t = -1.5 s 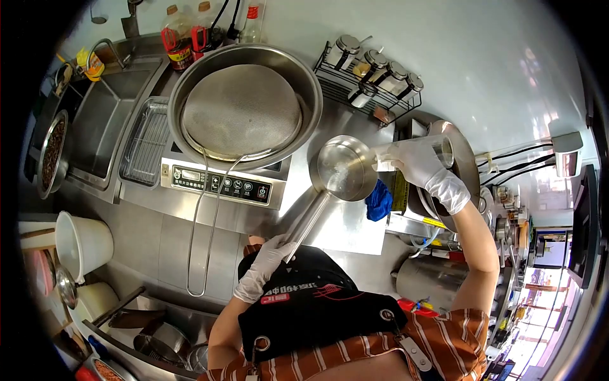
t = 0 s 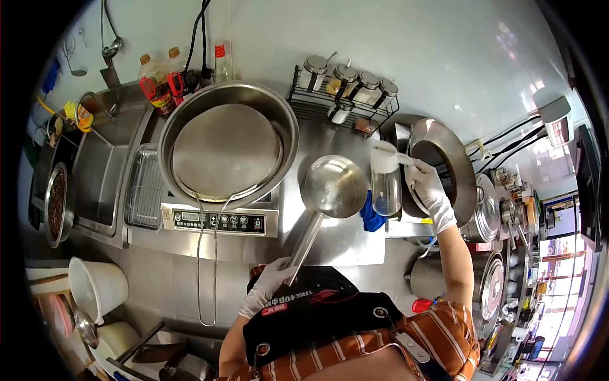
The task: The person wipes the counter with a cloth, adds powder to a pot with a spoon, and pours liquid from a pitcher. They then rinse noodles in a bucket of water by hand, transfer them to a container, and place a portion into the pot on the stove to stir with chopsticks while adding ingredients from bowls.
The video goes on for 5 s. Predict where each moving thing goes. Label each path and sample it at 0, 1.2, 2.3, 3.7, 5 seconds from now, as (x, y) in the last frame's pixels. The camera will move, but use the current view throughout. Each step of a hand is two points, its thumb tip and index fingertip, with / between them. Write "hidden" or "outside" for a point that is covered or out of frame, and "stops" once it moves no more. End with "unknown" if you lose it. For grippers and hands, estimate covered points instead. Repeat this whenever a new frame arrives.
left hand: (296, 267)/(295, 261) (301, 262)/(299, 257) (296, 260)/(301, 267) (239, 353)/(246, 345) (190, 317)/(202, 312)

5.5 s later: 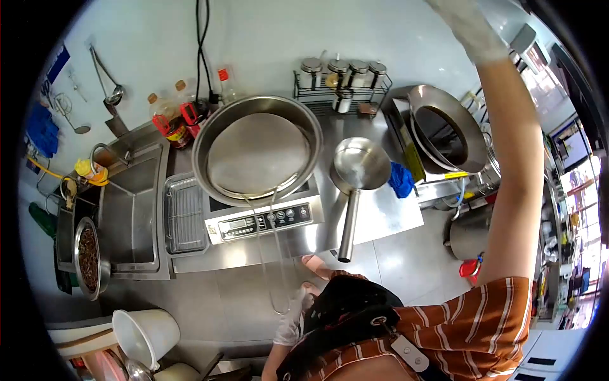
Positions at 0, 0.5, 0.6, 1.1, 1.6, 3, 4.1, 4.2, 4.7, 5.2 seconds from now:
steel saucepan with long handle: (361, 166) (361, 166) (359, 166) (366, 188) (342, 279) (298, 353) (304, 334) (303, 335) (307, 356) (352, 373)
left hand: (304, 289)/(311, 291) (346, 228)/(350, 232) (357, 223)/(359, 227) (385, 257)/(380, 254) (385, 351)/(380, 345) outside outside/(370, 376) outside/(372, 379) outside/(380, 380) (437, 365)/(427, 365)
right hand: outside (417, 213)/(415, 211) (412, 233)/(409, 232) (409, 235)/(405, 235) (401, 272)/(398, 272) (389, 309)/(386, 306) (403, 310)/(404, 306) (401, 309)/(403, 306) (363, 319)/(363, 315) (347, 330)/(343, 326)

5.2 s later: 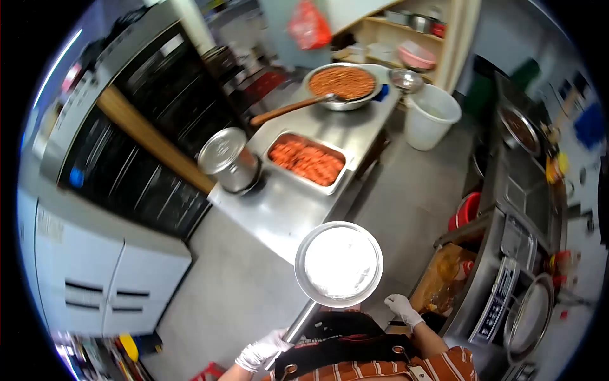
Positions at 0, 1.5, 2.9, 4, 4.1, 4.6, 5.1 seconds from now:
steel saucepan with long handle: (338, 266) (137, 365) outside hidden hidden hidden hidden
left hand: (298, 347)/(302, 337) (155, 371)/(158, 371) outside unknown
right hand: (384, 301)/(386, 299) (171, 283)/(172, 283) (132, 373)/(132, 371) outside unknown

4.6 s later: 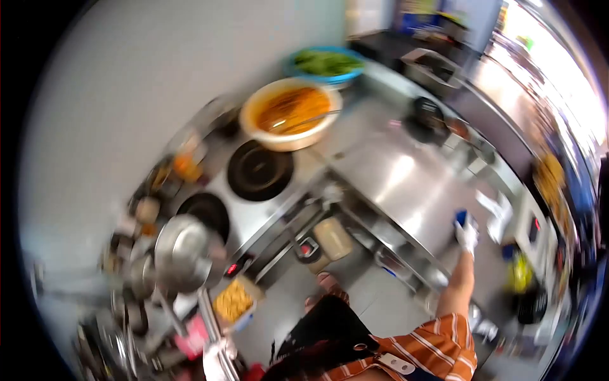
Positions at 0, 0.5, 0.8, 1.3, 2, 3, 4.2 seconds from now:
steel saucepan with long handle: (185, 254) (167, 259) (160, 264) (149, 280) (143, 274) (141, 287) (150, 270)
blue cloth: (463, 220) (279, 188) (204, 196) (214, 254) (230, 207) (195, 259) (215, 202)
left hand: (222, 341)/(227, 331) (225, 334)/(226, 329) (219, 328)/(220, 325) (202, 341)/(206, 339) (186, 333)/(191, 332) (187, 344)/(193, 342) (197, 332)/(201, 329)
right hand: (458, 224)/(470, 211) (273, 182)/(268, 175) (205, 197)/(199, 188) (211, 264)/(200, 260) (220, 222)/(212, 211) (197, 261)/(185, 265) (218, 204)/(214, 198)

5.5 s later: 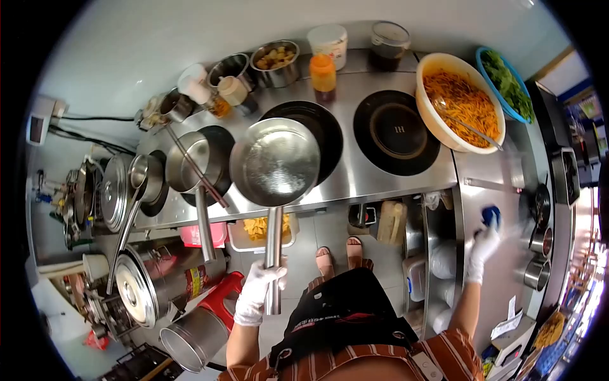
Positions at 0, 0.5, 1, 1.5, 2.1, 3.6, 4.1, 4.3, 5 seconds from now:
steel saucepan with long handle: (275, 164) (278, 163) (263, 160) (269, 156) (259, 199) hidden hidden hidden hidden
blue cloth: (491, 217) (489, 267) (489, 267) (489, 267) hidden hidden hidden hidden hidden
metal pail with wire handle: (193, 338) (193, 338) (193, 338) (193, 338) (193, 338) (156, 363) (140, 363) (136, 363) (119, 353)
left hand: (286, 271)/(286, 262) (286, 256)/(290, 250) (280, 238)/(284, 233) (292, 216)/(297, 215) outside outside (159, 380)/(161, 379) (156, 379)/(158, 378) (129, 365)/(130, 364)
right hand: (485, 225)/(492, 211) (456, 272)/(462, 263) (417, 291)/(417, 285) (396, 296)/(397, 292) (298, 304)/(296, 297) (159, 364)/(159, 363) (136, 360)/(137, 359) (131, 358)/(132, 357) (115, 348)/(116, 347)

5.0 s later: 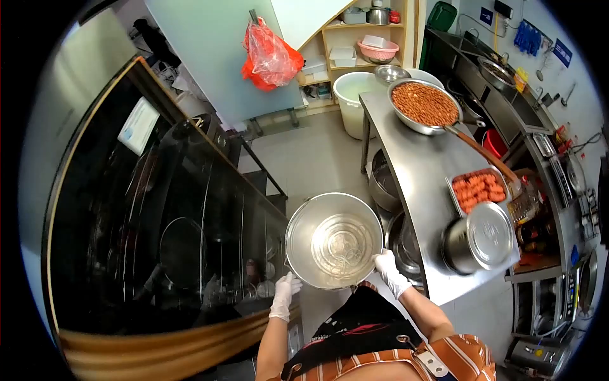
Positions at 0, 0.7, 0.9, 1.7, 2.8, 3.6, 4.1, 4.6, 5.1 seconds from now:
metal pail with wire handle: (334, 241) (322, 131) (328, 116) (337, 123) (343, 148) (343, 116) stops
left hand: (289, 271)/(295, 275) (274, 177)/(277, 182) (280, 134)/(281, 139) (323, 92)/(320, 93) (323, 106)/(321, 108) (345, 90)/(346, 90) stops
right hand: (374, 257)/(371, 250) (342, 135)/(342, 136) (343, 122)/(344, 121) (335, 127)/(339, 130) (329, 144)/(332, 148) (374, 88)/(369, 84) (362, 90)/(368, 88) (362, 106)/(366, 108) (357, 124)/(358, 126)

